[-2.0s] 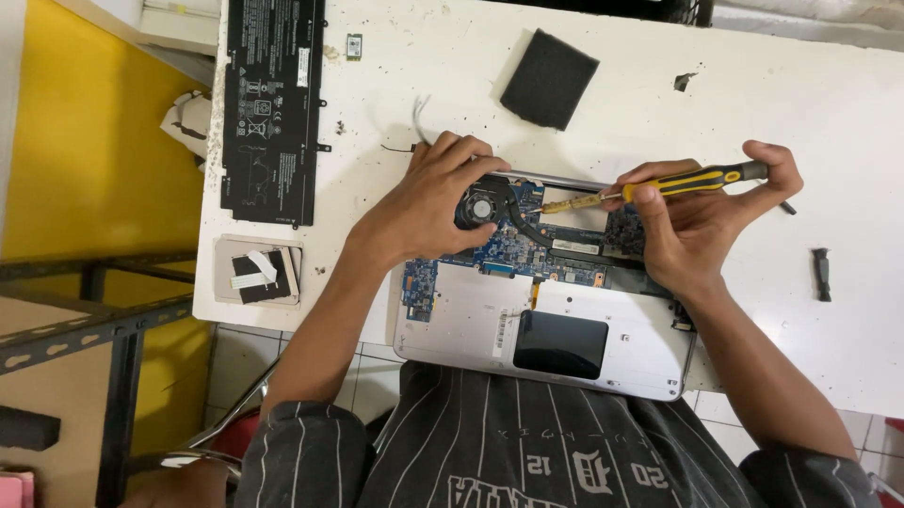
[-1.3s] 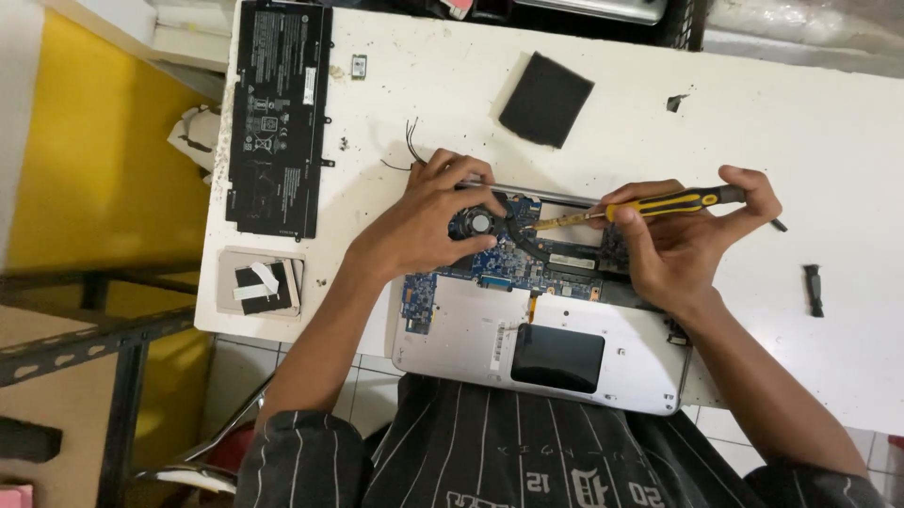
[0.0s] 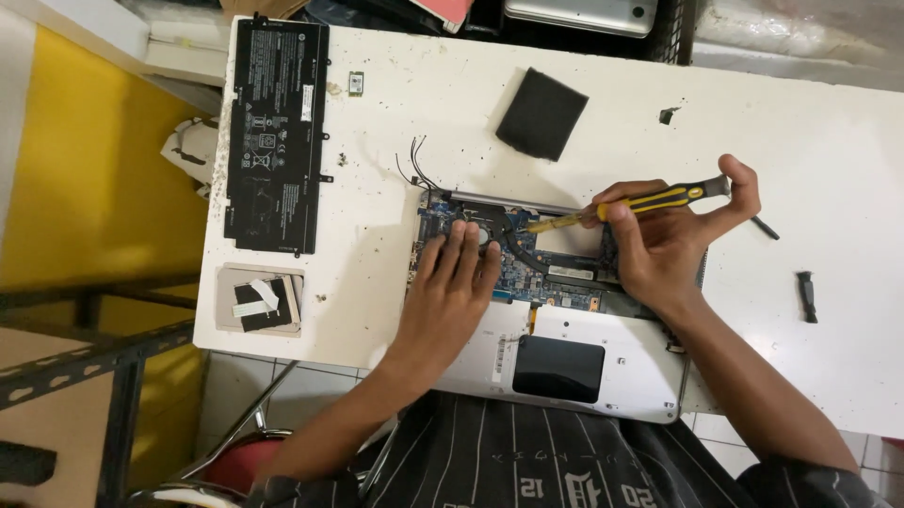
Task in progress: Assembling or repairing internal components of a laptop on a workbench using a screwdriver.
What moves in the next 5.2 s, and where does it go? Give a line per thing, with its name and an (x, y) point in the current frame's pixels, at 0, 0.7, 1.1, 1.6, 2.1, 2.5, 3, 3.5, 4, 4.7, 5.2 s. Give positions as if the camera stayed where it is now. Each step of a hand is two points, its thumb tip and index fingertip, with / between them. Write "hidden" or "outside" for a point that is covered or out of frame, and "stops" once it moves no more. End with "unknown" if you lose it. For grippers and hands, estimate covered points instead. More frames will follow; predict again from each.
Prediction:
yellow and black screwdriver: (633, 206) (582, 227) (574, 227) (572, 220) (511, 241) (512, 239) (513, 236) hidden hidden hidden (561, 232)
left hand: (476, 278)/(493, 246) (475, 285)/(493, 247) (474, 283)/(493, 247) (478, 282)/(491, 244) (479, 282)/(493, 245) (481, 284)/(492, 248) (476, 288)/(488, 252) (468, 258)/(479, 219) (474, 256)/(484, 217) (446, 255)/(484, 225) (477, 261)/(485, 234)
right hand: (616, 200)/(699, 170) (548, 213)/(568, 230) (558, 216)/(570, 215) (572, 199)/(563, 209) (521, 269)/(513, 233) (617, 240)/(543, 264) (605, 251)/(488, 232) (553, 229)/(537, 239) (558, 217)/(561, 269) (567, 242)/(551, 294) (626, 215)/(617, 254)

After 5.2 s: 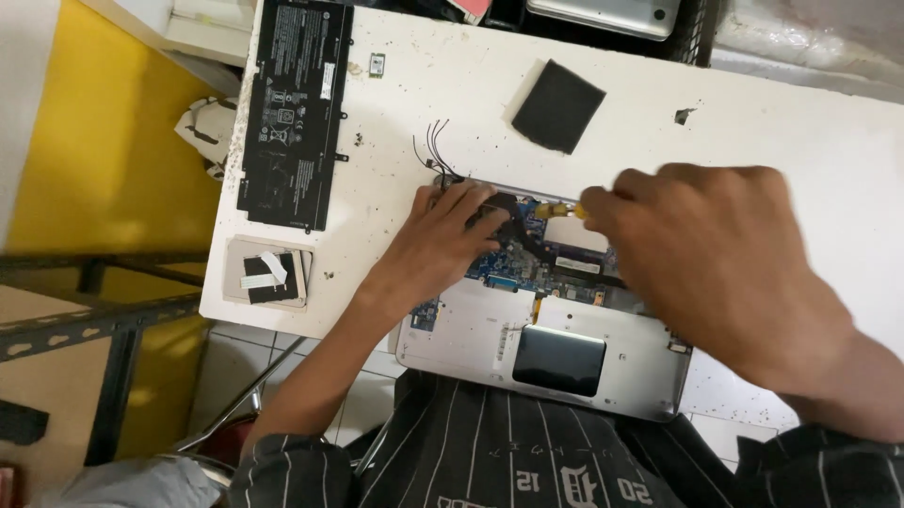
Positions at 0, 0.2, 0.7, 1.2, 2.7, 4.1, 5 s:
yellow and black screwdriver: (581, 210) (674, 204) (700, 210) (740, 177) (574, 198) (736, 245) (737, 200)
thin metal screwdriver bit: hidden (566, 202) (592, 193) (587, 196) hidden (511, 201) hidden
left hand: (491, 242)/(501, 216) (459, 232)/(516, 223) (501, 239)/(514, 194) (491, 237)/(509, 189) (484, 266)/(527, 248) (507, 202)/(518, 206) (581, 163)/(583, 162)
right hand: (647, 195)/(635, 234) (682, 205)/(680, 187) (709, 221)/(716, 196) (775, 173)/(794, 151) (576, 210)/(595, 179) (772, 252)/(789, 255) (757, 197)/(792, 204)

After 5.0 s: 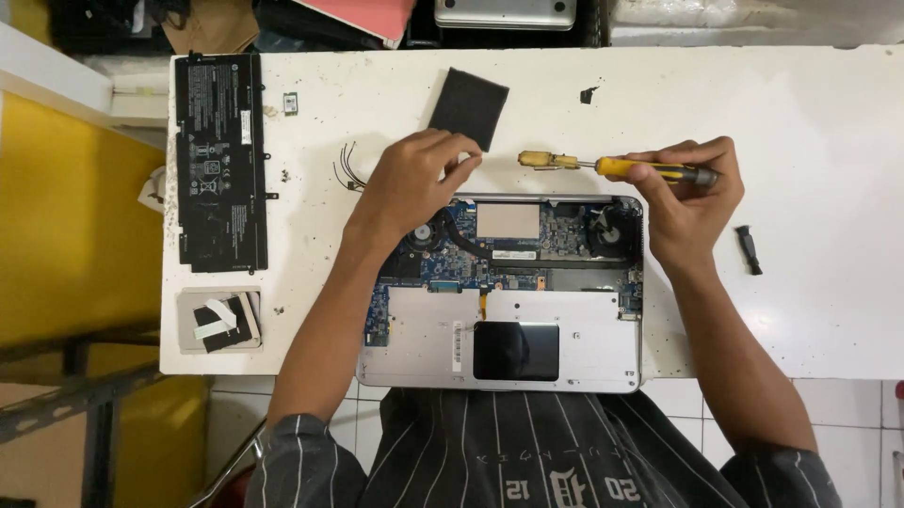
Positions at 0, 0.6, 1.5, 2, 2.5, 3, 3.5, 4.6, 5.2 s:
yellow and black screwdriver: (619, 168) (599, 163) (577, 186) (602, 191) (585, 140) (535, 188) (530, 194) (580, 323) (613, 313)
left hand: (475, 161)/(477, 159) (487, 176)/(487, 170) (478, 160)/(485, 130) (468, 130)/(476, 125) (435, 121)/(454, 107) (478, 158)/(485, 154) (453, 145)/(475, 154) (502, 296)/(517, 298) (509, 270)/(531, 285)
right hand: (634, 161)/(667, 162) (620, 156)/(650, 138) (600, 193)/(583, 217) (593, 204)/(577, 206) (599, 164)/(578, 166) (551, 205)/(548, 194) (546, 209)/(545, 200) (594, 340)/(603, 320) (625, 333)/(629, 314)

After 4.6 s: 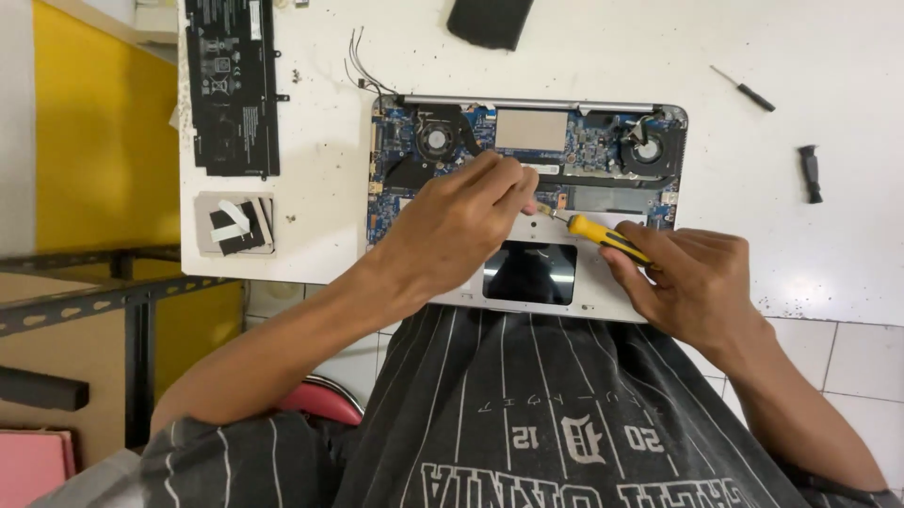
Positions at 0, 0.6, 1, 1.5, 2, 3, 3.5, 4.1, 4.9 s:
yellow and black screwdriver: (590, 230) (630, 225) (645, 213) (626, 202) (621, 202) (665, 138) (629, 88) (568, 64) (590, 54)
thin metal screwdriver bit: hidden hidden (546, 116) (522, 102) (526, 110) hidden hidden hidden (477, 64)
left hand: (506, 196)/(521, 196) (510, 152)/(532, 164) (517, 102)/(525, 92) (510, 97)/(520, 93) (536, 128)/(540, 105) (567, 136)/(581, 112) (537, 54)/(538, 55) (486, 49)/(497, 65) (422, 22)/(437, 15)
right hand: (605, 252)/(618, 231) (641, 246)/(649, 228) (654, 233)/(657, 215) (634, 219)/(636, 205) (632, 210)/(627, 195) (675, 162)/(688, 133) (639, 102)/(651, 83) (581, 61)/(576, 50) (611, 48)/(606, 39)

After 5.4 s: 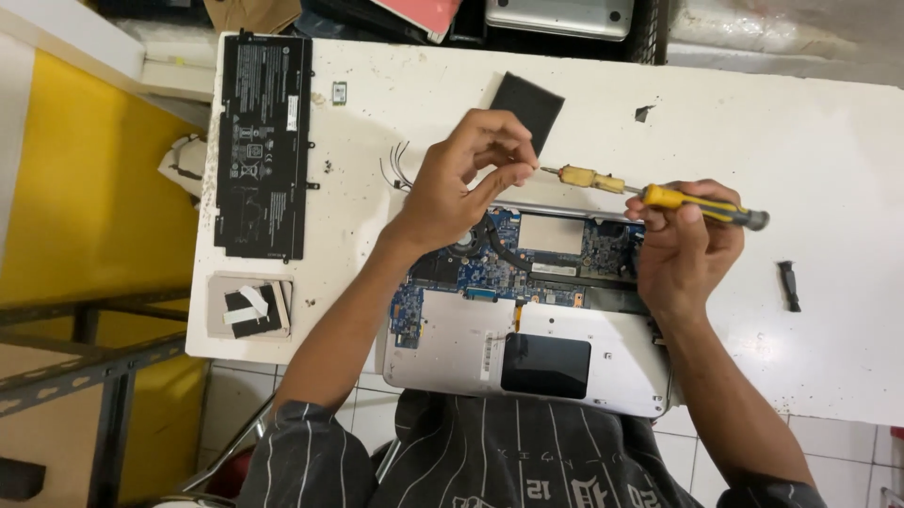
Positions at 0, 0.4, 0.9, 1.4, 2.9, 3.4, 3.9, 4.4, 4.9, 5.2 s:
yellow and black screwdriver: (660, 196) (671, 211) (673, 203) (641, 194) (549, 151) (602, 163) (568, 188) (550, 194) (542, 198) (515, 212)
opened silver laptop: (531, 302) (531, 302) (531, 302) (531, 302) (525, 299) (554, 307) stops
thin metal screwdriver bit: (548, 171) (555, 177) (557, 177) (539, 196) hidden hidden hidden hidden hidden hidden
left hand: (529, 170)/(527, 135) (540, 174)/(530, 132) (541, 181)/(524, 158) (533, 222)/(525, 204) (420, 239)/(416, 233) (455, 250)/(458, 242) (458, 256)/(463, 237) (459, 258)/(463, 237) (459, 258)/(461, 239) (461, 260)/(450, 237)
right hand: (688, 205)/(686, 192) (693, 222)/(697, 204) (699, 213)/(693, 196) (669, 193)/(646, 183) (531, 153)/(546, 133) (588, 161)/(597, 142) (530, 205)/(541, 180) (513, 216)/(522, 190) (503, 219)/(508, 192) (476, 229)/(483, 215)

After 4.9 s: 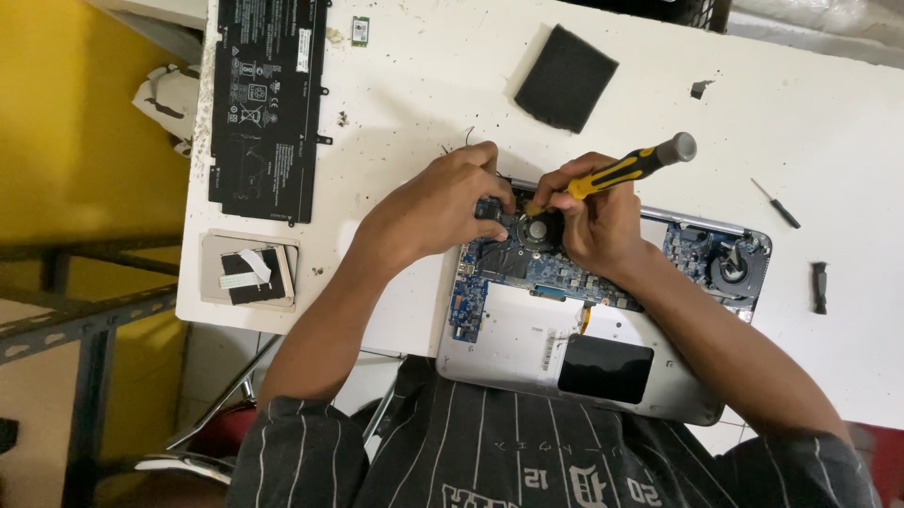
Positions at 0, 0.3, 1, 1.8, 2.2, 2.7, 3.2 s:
yellow and black screwdriver: (603, 178) (573, 193) (545, 183) hidden hidden hidden hidden
left hand: (498, 237)/(500, 216) (500, 240)/(489, 213) (549, 219)/(560, 179) (513, 263)/(518, 200) (514, 262)/(504, 218) (520, 243)/(505, 227) (535, 229)/(496, 216)
right hand: (556, 198)/(563, 168) (526, 208)/(532, 192) (529, 231)/(521, 175) (605, 194)/(576, 211) (590, 208)/(565, 222) (594, 208)/(582, 268) (590, 207)/(574, 264)

